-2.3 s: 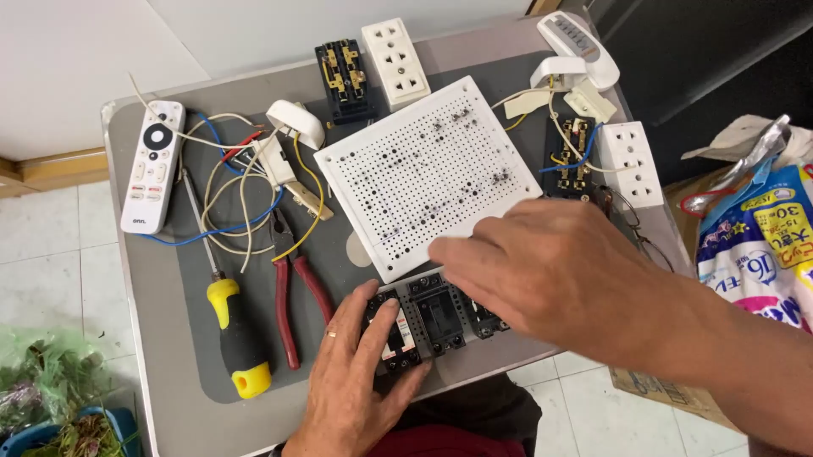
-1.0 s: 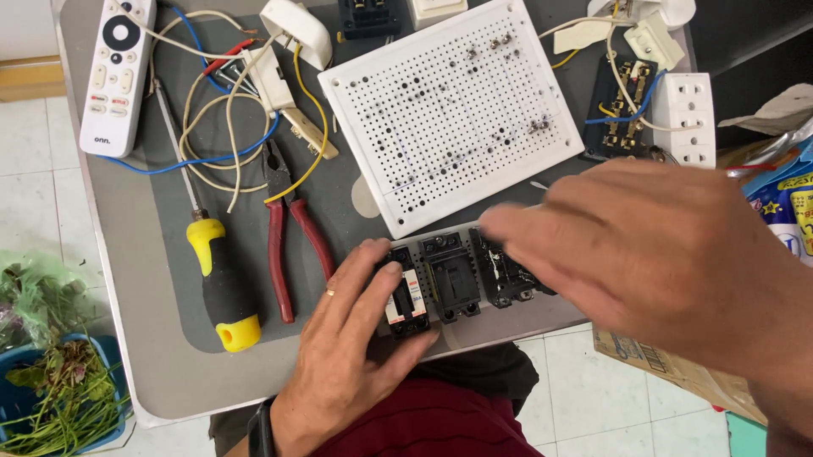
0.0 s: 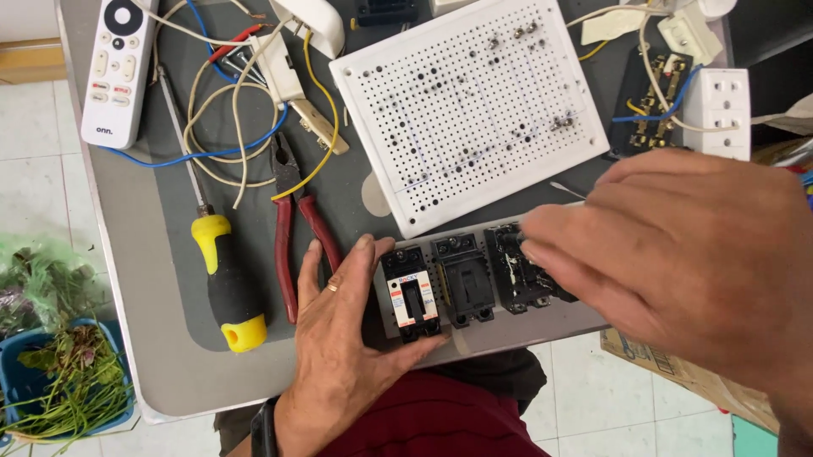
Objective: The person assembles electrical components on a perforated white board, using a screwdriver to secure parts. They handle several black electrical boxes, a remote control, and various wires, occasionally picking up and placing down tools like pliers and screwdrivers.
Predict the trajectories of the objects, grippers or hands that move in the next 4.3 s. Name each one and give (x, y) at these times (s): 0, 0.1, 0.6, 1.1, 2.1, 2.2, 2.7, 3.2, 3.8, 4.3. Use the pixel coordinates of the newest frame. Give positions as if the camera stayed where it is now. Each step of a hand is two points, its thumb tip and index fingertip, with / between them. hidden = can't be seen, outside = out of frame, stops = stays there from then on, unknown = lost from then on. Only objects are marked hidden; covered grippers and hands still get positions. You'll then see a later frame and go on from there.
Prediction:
left hand: (444, 331)/(364, 242) (446, 330)/(368, 244) (449, 336)/(390, 250) (449, 339)/(393, 252) (451, 339)/(399, 253) (450, 339)/(399, 253) (450, 336)/(399, 257) (450, 338)/(403, 256) stops
right hand: (528, 238)/(539, 232) (559, 245)/(514, 222) (531, 244)/(531, 233) (576, 254)/(519, 224) (544, 260)/(536, 233) (540, 239)/(550, 202) (564, 253)/(529, 238) (534, 228)/(558, 204) (569, 255)/(535, 223) (556, 239)/(564, 222)

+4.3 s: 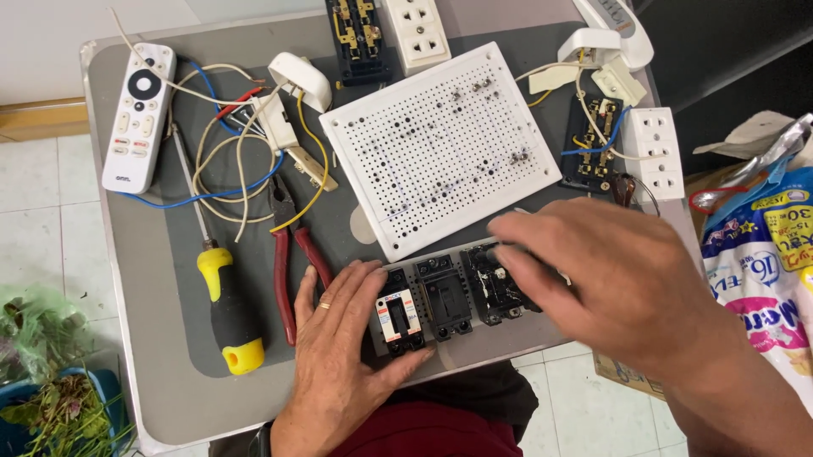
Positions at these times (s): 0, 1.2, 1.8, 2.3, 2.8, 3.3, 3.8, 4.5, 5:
right hand: (502, 248)/(504, 233) (493, 255)/(498, 233) (502, 259)/(494, 235) (489, 241)/(498, 221) (500, 240)/(476, 225) (502, 249)/(468, 236) (499, 224)/(489, 218) (509, 241)/(479, 212) (497, 248)/(499, 198)

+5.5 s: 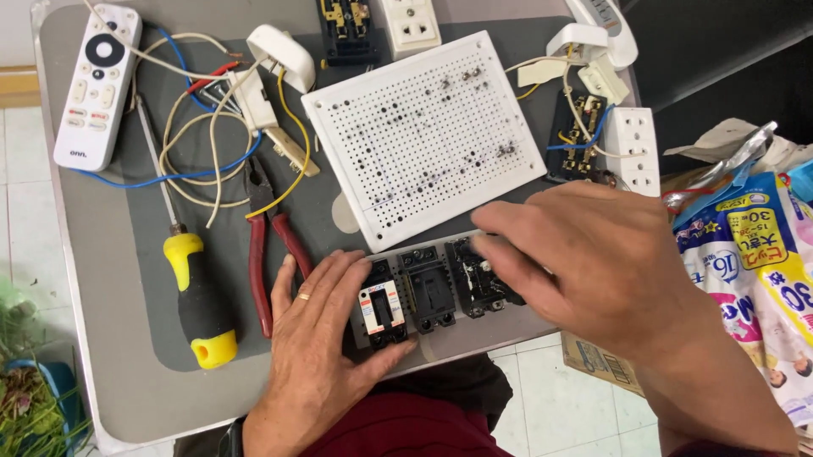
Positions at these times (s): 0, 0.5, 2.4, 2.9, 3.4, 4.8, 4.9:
black and blue precision screwdriver: hidden hidden (521, 255) (527, 257) hidden (491, 249) (501, 253)
left hand: (412, 339)/(368, 264) (420, 334)/(368, 267) (406, 349)/(426, 351) (426, 407)/(379, 382) (402, 338)/(373, 274) stops
right hand: (478, 231)/(487, 223) (491, 246)/(455, 232) (511, 259)/(488, 216) (478, 247)/(470, 225) (487, 235)/(455, 211) (475, 246)/(480, 227) (484, 250)/(474, 223)

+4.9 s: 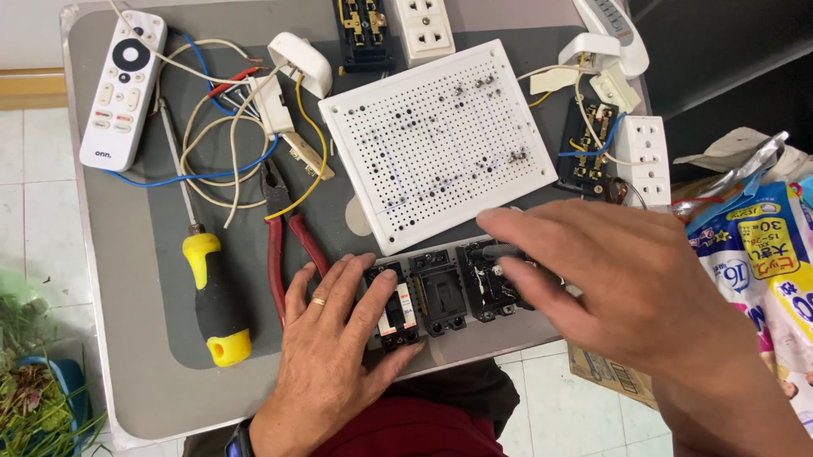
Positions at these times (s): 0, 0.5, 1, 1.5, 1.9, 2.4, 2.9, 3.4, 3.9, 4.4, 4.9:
black and blue precision screwdriver: (518, 255) (576, 94) (525, 48) (520, 35) (503, 24) (500, 30) (506, 33) (510, 47) (526, 74) (613, 156) (613, 217)
small metal screw: hidden hidden (454, 87) (454, 87) (454, 87) (454, 87) (454, 87) (452, 98) (463, 132) (497, 200) (497, 245)
right hand: (501, 253)/(493, 226) (555, 67)/(570, 27) (520, 22)/outside (503, 5)/(529, 0) (500, 6)/outside (506, 15)/outside (504, 10)/(507, 2) (505, 27)/(497, 10) (517, 40)/(532, 63) (603, 117)/(611, 97) (604, 193)/(630, 136)

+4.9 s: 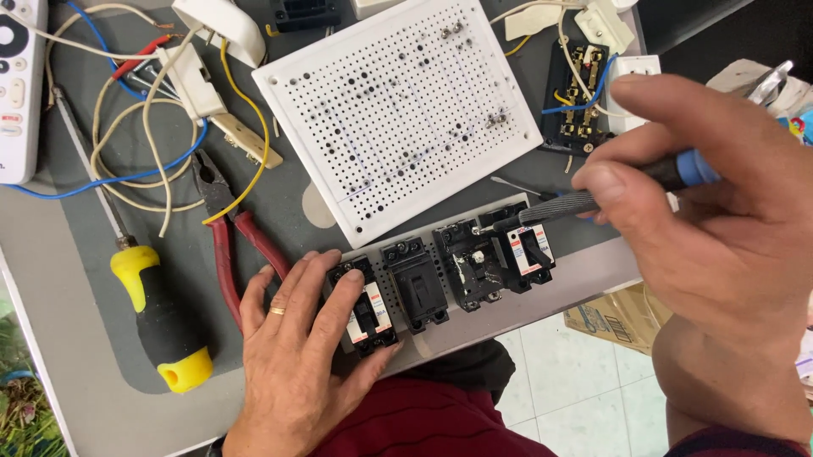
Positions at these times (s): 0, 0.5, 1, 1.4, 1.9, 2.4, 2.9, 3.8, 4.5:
black and blue precision screwdriver: (610, 192) (588, 191) (583, 207) (564, 214) (537, 232) (540, 229) (538, 227) (512, 218) hidden
right hand: (598, 164)/(629, 89) (564, 161)/(595, 103) (567, 175)/(595, 127) (563, 192)/(551, 165) (530, 232)/(540, 203) (534, 230)/(522, 189) (515, 216)/(519, 191) (503, 219)/(507, 190) (519, 240)/(487, 220)

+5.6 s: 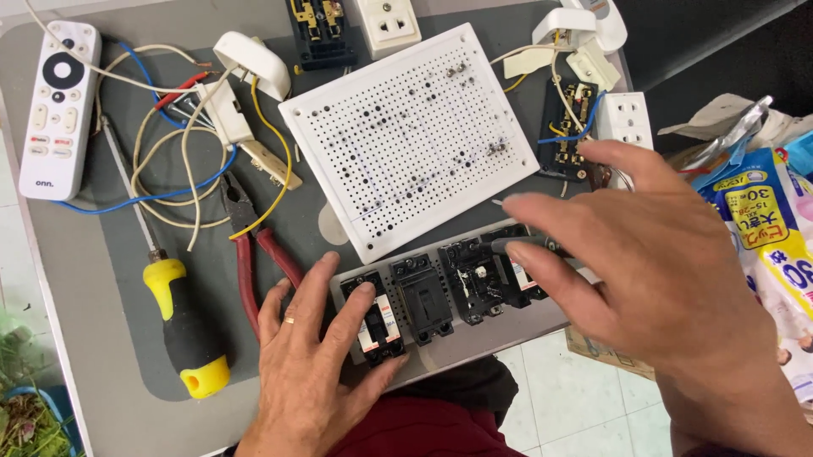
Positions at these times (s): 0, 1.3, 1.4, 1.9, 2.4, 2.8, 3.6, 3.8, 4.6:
black and blue precision screwdriver: (533, 242) hidden hidden hidden (521, 244) hidden hidden hidden (502, 246)
left hand: (399, 354)/(368, 290) (415, 346)/(339, 258) (414, 348)/(340, 260) (420, 353)/(359, 290) (413, 343)/(376, 282) stops
right hand: (520, 243)/(516, 221) (518, 254)/(488, 235) (514, 262)/(486, 246) (514, 245)/(492, 229) (507, 243)/(498, 224) (517, 247)/(499, 232) (522, 254)/(486, 251) (526, 246)/(492, 238) (505, 236)/(497, 229)

